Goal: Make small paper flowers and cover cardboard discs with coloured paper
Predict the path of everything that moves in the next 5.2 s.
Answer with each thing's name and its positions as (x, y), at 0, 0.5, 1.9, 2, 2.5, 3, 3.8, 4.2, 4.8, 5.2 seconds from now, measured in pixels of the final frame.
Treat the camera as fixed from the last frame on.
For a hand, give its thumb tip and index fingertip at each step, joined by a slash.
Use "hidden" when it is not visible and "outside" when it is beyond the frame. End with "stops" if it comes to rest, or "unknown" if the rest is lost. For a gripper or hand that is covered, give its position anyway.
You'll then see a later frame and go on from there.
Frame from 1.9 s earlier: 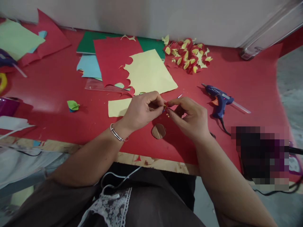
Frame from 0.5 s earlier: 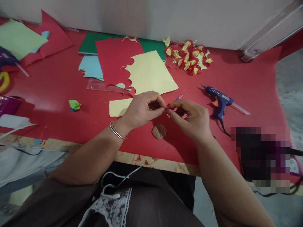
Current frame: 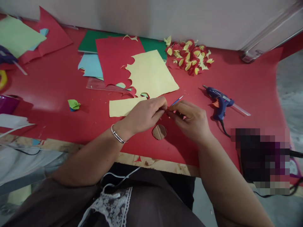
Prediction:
small red paper flower: (167, 110) (165, 108) (162, 109) (163, 110) (161, 110) (164, 108) (162, 102) (161, 99) (162, 102) (162, 103)
blue hot glue gun: (220, 100) (220, 100) (220, 100) (220, 100) (220, 100) (220, 100) (219, 99) (218, 97) (191, 100) (190, 100)
left hand: (161, 111)/(163, 113) (160, 108)/(161, 112) (157, 110)/(158, 114) (157, 111)/(158, 115) (157, 111)/(157, 116) (156, 110)/(157, 113) (157, 102)/(157, 105) (155, 102)/(156, 104) (156, 103)/(157, 106) (156, 104)/(157, 107)
right hand: (170, 112)/(168, 115) (170, 111)/(165, 112) (169, 113)/(163, 116) (168, 112)/(164, 117) (168, 114)/(162, 117) (173, 108)/(167, 109) (209, 102)/(223, 106) (209, 104)/(223, 105) (191, 107)/(200, 103) (190, 109)/(198, 103)

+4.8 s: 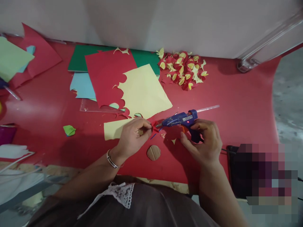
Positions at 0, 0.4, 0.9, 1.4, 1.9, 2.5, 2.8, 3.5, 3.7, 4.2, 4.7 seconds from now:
small red paper flower: (155, 127) (155, 128) (155, 128) (155, 128) (154, 128) (154, 129) (155, 130) (156, 130) (150, 126) (143, 121) (148, 124)
blue hot glue gun: (184, 120) (183, 121) (182, 120) (182, 120) (182, 120) (182, 120) (181, 119) (202, 114) (207, 112) (206, 115) (207, 116)
left hand: (149, 128)/(149, 132) (149, 129)/(150, 133) (148, 129)/(150, 133) (148, 129)/(150, 132) (148, 130)/(150, 133) (148, 130)/(150, 133) (148, 130)/(150, 133) (152, 131)/(151, 135) (148, 128)/(145, 129) (141, 124)/(139, 126) (145, 127)/(143, 129)

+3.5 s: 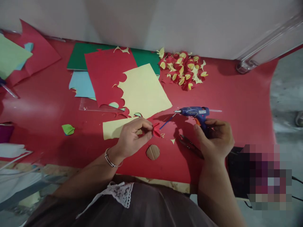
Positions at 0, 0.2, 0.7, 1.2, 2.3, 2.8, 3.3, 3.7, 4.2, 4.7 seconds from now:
small red paper flower: (156, 129) (150, 125) (144, 121) (148, 123) (153, 127) (157, 130) (160, 133) stops
blue hot glue gun: (201, 114) (206, 113) (206, 114) stops
left hand: (152, 131)/(151, 134) (148, 128)/(145, 128) (142, 123)/(139, 126) (145, 126)/(143, 129) (149, 129)/(148, 132) (152, 130)/(152, 135) (156, 134)/(157, 139) stops

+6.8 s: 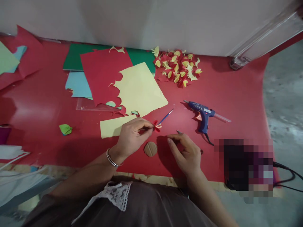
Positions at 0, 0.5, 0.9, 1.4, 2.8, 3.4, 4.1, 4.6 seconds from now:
small red paper flower: (157, 126) (175, 77) (181, 66) hidden hidden hidden hidden hidden
large yellow sheet with scalloped edge: (141, 90) (141, 90) (141, 90) (141, 90) (141, 90) (135, 102) (134, 86) (120, 85)
yellow paper strip: (113, 127) (113, 127) (113, 127) (113, 127) (103, 131) (99, 128) stops
left hand: (151, 128)/(154, 130) (169, 84)/(171, 87) (175, 67)/(178, 69) (156, 96)/(156, 99) (131, 123)/(132, 115) (134, 122)/(133, 109) (131, 119)/(129, 105) (130, 120)/(128, 120)
right hand: (170, 139)/(168, 139) (168, 141)/(165, 141) (168, 140)/(165, 140) (169, 141)/(166, 141) (172, 140)/(170, 139) (157, 105)/(160, 103) (159, 82)/(164, 83) unknown

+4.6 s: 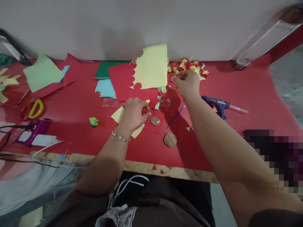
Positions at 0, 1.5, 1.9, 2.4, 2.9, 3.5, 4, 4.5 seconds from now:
larger cardboard disc: (170, 139) (170, 139) (171, 142) (174, 116) (172, 116) (169, 114) (172, 111) (169, 117)
small red paper sheet: (153, 126) (164, 106) (163, 102) (170, 105) (170, 106) (167, 105) (164, 113) (164, 107)
left hand: (148, 114)/(147, 113) (160, 106)/(154, 101) (162, 107)/(153, 104) (169, 114)/(162, 112) (174, 117)/(160, 116) (173, 113)/(154, 115) (168, 111)/(154, 117) (169, 116)/(153, 114)

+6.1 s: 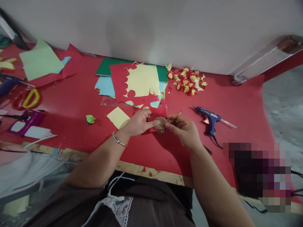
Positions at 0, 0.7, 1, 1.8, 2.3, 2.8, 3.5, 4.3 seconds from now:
larger cardboard disc: (160, 124) (161, 123) (167, 119) (164, 121) (162, 119) (163, 119) (168, 124) (169, 126)
small red paper sheet: (159, 112) (162, 112) (169, 106) (166, 107) (164, 108) (164, 108) (170, 113) (176, 115)
black thread snips: (207, 149) (207, 149) (207, 149) (207, 149) (196, 139) (199, 142) (181, 132) (182, 133)
left hand: (165, 124)/(144, 119) (163, 124)/(147, 118) (172, 118)/(164, 119) unknown
right hand: (164, 124)/(165, 119) (165, 123)/(166, 125) (171, 119)/(172, 122) (170, 119)/(170, 123) (195, 146)/(195, 143) (198, 145)/(197, 145) (181, 135)/(177, 133) (182, 135)/(177, 136)

